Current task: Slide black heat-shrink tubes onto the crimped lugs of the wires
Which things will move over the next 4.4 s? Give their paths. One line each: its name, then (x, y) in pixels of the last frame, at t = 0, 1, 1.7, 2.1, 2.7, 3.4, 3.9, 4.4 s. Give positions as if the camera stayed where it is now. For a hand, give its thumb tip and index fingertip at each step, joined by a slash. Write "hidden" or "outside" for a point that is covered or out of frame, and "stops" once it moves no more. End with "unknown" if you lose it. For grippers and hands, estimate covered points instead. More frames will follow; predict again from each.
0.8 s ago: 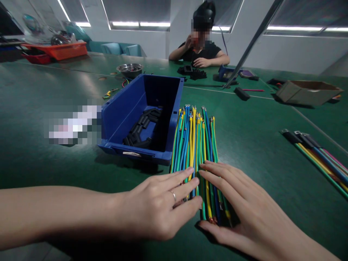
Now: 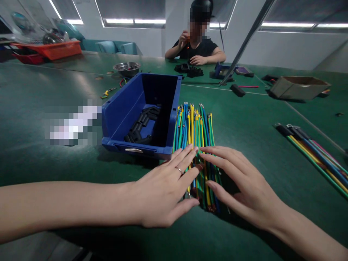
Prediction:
left hand: (199, 204)/(200, 170) (191, 200)/(208, 182) (192, 199)/(207, 182) stops
right hand: (209, 182)/(202, 158) (182, 117)/(180, 108) (179, 122)/(177, 111) (179, 120)/(178, 110) (178, 118)/(178, 107) (178, 123)/(178, 103) (197, 156)/(198, 114) (209, 196)/(211, 148)

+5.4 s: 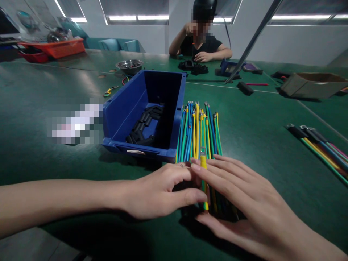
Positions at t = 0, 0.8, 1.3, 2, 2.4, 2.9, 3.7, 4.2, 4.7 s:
yellow-green wire with ring lug: (204, 184) (209, 179) (219, 156) (218, 157) (216, 162) (212, 164) (205, 169) (204, 170) (207, 172)
left hand: (207, 198)/(210, 201) (205, 198)/(206, 197) (172, 156)/(187, 173) (165, 133)/(166, 127) (165, 136)/(167, 138) (163, 137)/(168, 143) (163, 137)/(163, 146) (164, 138)/(164, 144) (159, 137)/(168, 139)
right hand: (204, 214)/(193, 171) (210, 199)/(201, 164) (214, 176)/(212, 155) (209, 176)/(209, 162) (208, 182)/(207, 167) (207, 184)/(205, 174) (205, 189)/(195, 173) (207, 185)/(194, 173) (207, 186)/(196, 178)

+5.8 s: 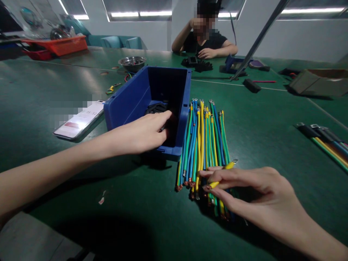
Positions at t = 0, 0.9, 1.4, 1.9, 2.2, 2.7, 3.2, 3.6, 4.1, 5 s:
yellow-green wire with ring lug: (221, 178) (219, 160) (219, 159) (219, 160) (216, 164) (215, 164) (216, 166) (218, 159) (223, 169) (215, 157)
left hand: (168, 132)/(174, 129) (167, 133)/(174, 130) (165, 133)/(168, 141) (183, 182)/(201, 182) (186, 199)/(186, 200) (186, 198)/(190, 201) (186, 192)/(186, 195) (188, 186)/(197, 188) (197, 189)/(205, 181) (203, 185)/(192, 183)
right hand: (213, 190)/(207, 182) (220, 171)/(210, 164) (220, 170)/(211, 159) (218, 171)/(208, 163) (217, 176)/(206, 168) (216, 174)/(203, 167) (216, 177)/(205, 171) (215, 185)/(205, 168) (215, 196)/(214, 180) (237, 163)/(227, 163)

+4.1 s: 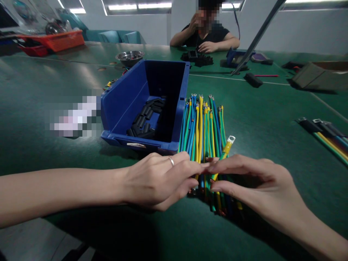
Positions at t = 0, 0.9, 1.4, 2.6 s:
yellow-green wire with ring lug: (220, 164) (212, 151) (211, 172) (216, 168)
left hand: (193, 184)/(201, 176) (200, 180)/(189, 178) (196, 184)/(188, 185) (190, 173)/(191, 181)
right hand: (211, 190)/(210, 174) (235, 158)/(224, 158) (225, 175)/(217, 171) (241, 162)/(241, 184)

